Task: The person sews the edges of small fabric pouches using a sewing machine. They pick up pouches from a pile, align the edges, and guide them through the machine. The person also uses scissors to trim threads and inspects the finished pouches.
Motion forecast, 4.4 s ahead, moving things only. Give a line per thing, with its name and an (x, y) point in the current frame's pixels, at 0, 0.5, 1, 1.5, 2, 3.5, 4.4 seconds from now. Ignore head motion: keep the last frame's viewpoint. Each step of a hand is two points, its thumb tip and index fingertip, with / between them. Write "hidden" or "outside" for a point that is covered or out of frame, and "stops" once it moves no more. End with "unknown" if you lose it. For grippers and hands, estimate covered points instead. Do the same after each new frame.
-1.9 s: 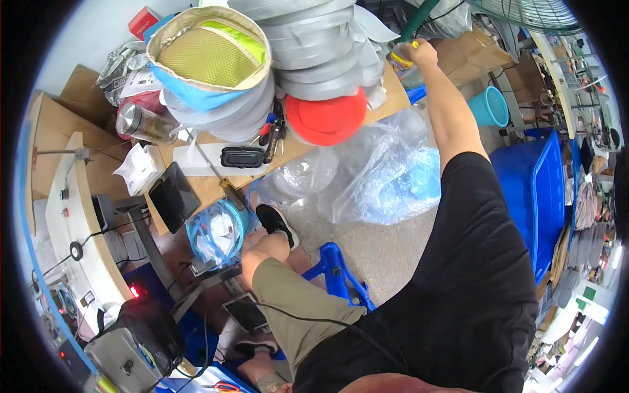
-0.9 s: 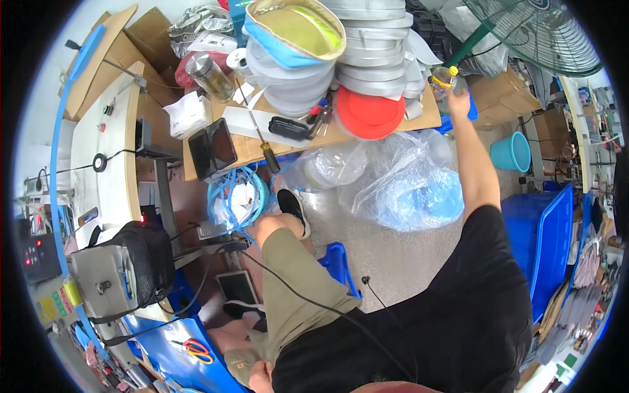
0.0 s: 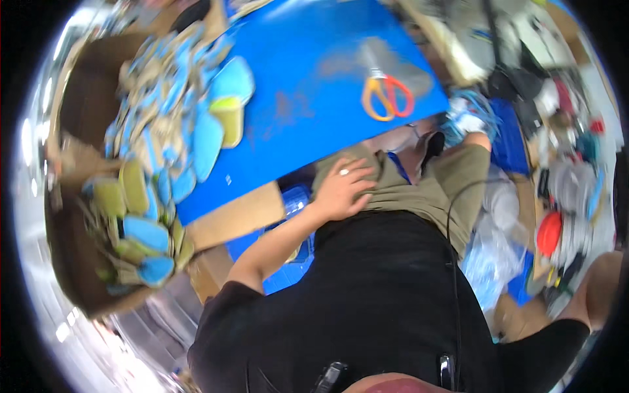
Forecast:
blue and beige zippered fabric loop: hidden hidden hidden (156, 113) (277, 120) (292, 122) (295, 111)
left hand: (364, 200)/(368, 189) (360, 212)/(368, 197) (183, 151)/(176, 146) (159, 122)/(156, 127) (235, 113)/(245, 83) (258, 116)/(269, 106) (278, 99)/(288, 93)
right hand: (442, 306)/(428, 230) (260, 235)/(224, 176) outside (306, 159)/(293, 144) (300, 154)/(286, 122) (326, 138)/(330, 132) (318, 118)/(317, 108)

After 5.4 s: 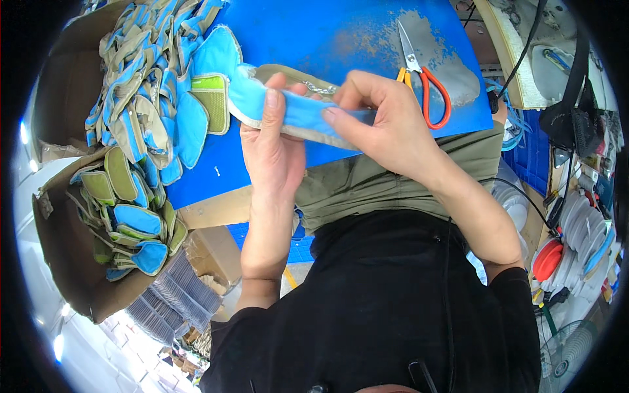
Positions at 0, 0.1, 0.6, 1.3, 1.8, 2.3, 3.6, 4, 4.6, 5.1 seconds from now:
blue and beige zippered fabric loop: (300, 111) (299, 112) (306, 111) (305, 144) (296, 172) (326, 149) (347, 96) (341, 89) (347, 96) (343, 100)
blue fabric panel with green mesh lining: (218, 53) (218, 53) (218, 53) (183, 40) (185, 39) (331, 82) (340, 16) (350, 34) (343, 39) (342, 56)
left hand: (268, 99)/(276, 79) (268, 99)/(276, 78) (283, 90)/(282, 75) (173, 63)/(166, 59) (123, 113)/(114, 97) (314, 111)/(319, 80) (332, 68)/(326, 70) (311, 49)/(298, 43) (306, 65)/(289, 64) (306, 75)/(274, 86)
right hand: (330, 117)/(349, 114) (330, 112)/(343, 106) (338, 120)/(347, 120) (365, 183)/(352, 180) (375, 215)/(352, 210) (360, 134)/(352, 117) (408, 80)/(418, 72) (396, 83)/(406, 77) (414, 76)/(427, 77) (412, 82)/(452, 93)

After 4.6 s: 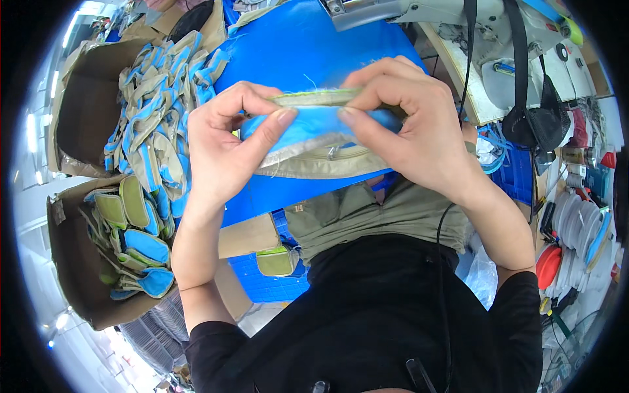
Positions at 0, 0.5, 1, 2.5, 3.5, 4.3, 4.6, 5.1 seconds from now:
blue and beige zippered fabric loop: (314, 136) (311, 138) (316, 130) (315, 46) (322, 40) (334, 76) (339, 89) (323, 63)
blue fabric panel with green mesh lining: (314, 97) (313, 109) (319, 95) (360, 75) (355, 54) (363, 53) (371, 56) (345, 24)
left hand: (290, 118)/(279, 117) (289, 124)/(270, 131) (290, 104)/(266, 107) outside (329, 3)/(328, 8) (306, 114)/(322, 98) (315, 44)/(311, 8) (317, 40)/(312, 15)
right hand: (354, 117)/(364, 116) (353, 121)/(380, 122) (356, 112)/(370, 107) (336, 9)/(328, 16) (347, 19)/(336, 20) (376, 123)/(380, 144) (375, 130)/(383, 155) (352, 57)/(365, 42)

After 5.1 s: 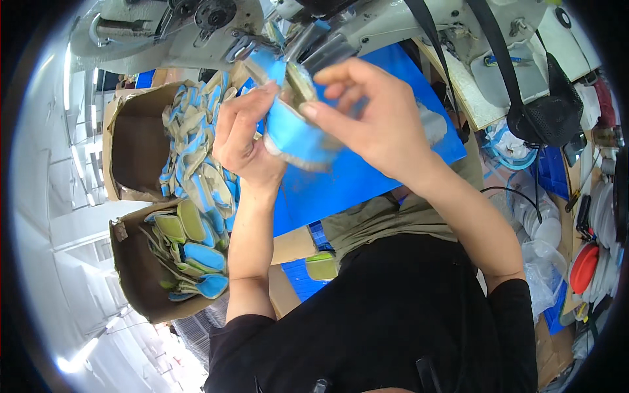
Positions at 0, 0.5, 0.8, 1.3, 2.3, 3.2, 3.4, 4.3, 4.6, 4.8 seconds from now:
blue and beige zippered fabric loop: (293, 126) (306, 116) (308, 108) (301, 121) (303, 102) (281, 108) (296, 111) (305, 112) (304, 120) (293, 129)
blue fabric panel with green mesh lining: (303, 86) hidden hidden hidden hidden (303, 81) (305, 82) (313, 89) (316, 91) (315, 101)
left hand: (289, 103)/(275, 90) (313, 108)/(308, 89) (309, 101)/(307, 85) (296, 82)/(293, 70) (301, 95)/(306, 79) (280, 86)/(263, 74) (300, 96)/(293, 83) (298, 87)/(294, 68) (300, 100)/(295, 83) (300, 105)/(292, 84)
right hand: (308, 119)/(324, 96) (315, 111)/(318, 98) (315, 103)/(316, 92) (308, 104)/(304, 112) (309, 97)/(314, 82) (308, 98)/(311, 83) (310, 99)/(307, 83) (318, 94)/(305, 77) (318, 106)/(308, 89) (314, 113)/(309, 96)

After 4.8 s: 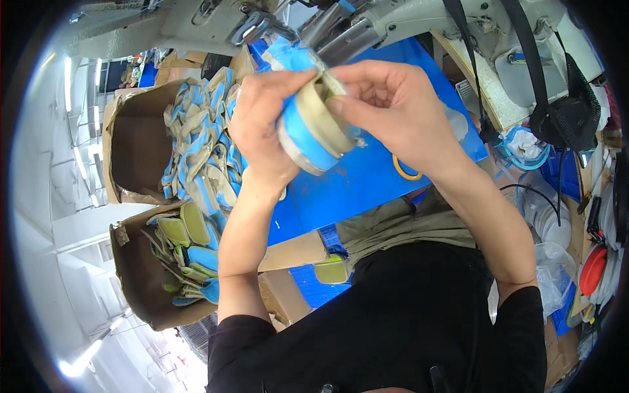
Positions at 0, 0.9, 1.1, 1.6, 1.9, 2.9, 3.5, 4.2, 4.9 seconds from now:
blue and beige zippered fabric loop: (310, 126) (325, 121) (326, 116) (301, 111) (276, 111) (314, 102) (275, 105) (316, 99) (299, 92)
blue fabric panel with green mesh lining: (336, 93) hidden hidden (327, 85) (322, 91) hidden (315, 78) hidden hidden
left hand: (318, 98)/(310, 73) (326, 107)/(323, 70) (319, 106)/(321, 70) (305, 88)/(297, 61) (294, 88)/(289, 69) (307, 95)/(309, 57) (287, 79)/(278, 57) (311, 92)/(313, 59) (281, 63)/(295, 57)
right hand: (336, 107)/(328, 88) (336, 96)/(328, 85) (339, 95)/(332, 87) (326, 83)/(319, 73) (323, 84)/(316, 72) (327, 76)/(318, 67) (308, 88)/(311, 68) (325, 78)/(322, 69) (314, 80)/(322, 65)

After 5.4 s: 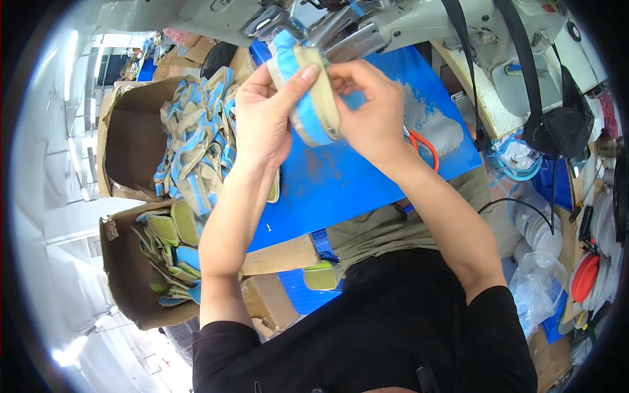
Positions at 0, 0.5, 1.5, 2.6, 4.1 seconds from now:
blue and beige zippered fabric loop: (308, 96) (316, 100) (323, 108) (304, 124) (322, 121)
blue fabric panel with green mesh lining: hidden hidden (372, 136) (344, 103) (365, 139)
left hand: (310, 72)/(306, 59) (318, 65)/(305, 52) (326, 65)/(301, 43) (296, 94)/(311, 84) (317, 118)/(325, 95)
right hand: (321, 89)/(327, 74) (332, 87)/(332, 73) (337, 84)/(328, 69) (350, 121)/(344, 95) (351, 122)/(344, 107)

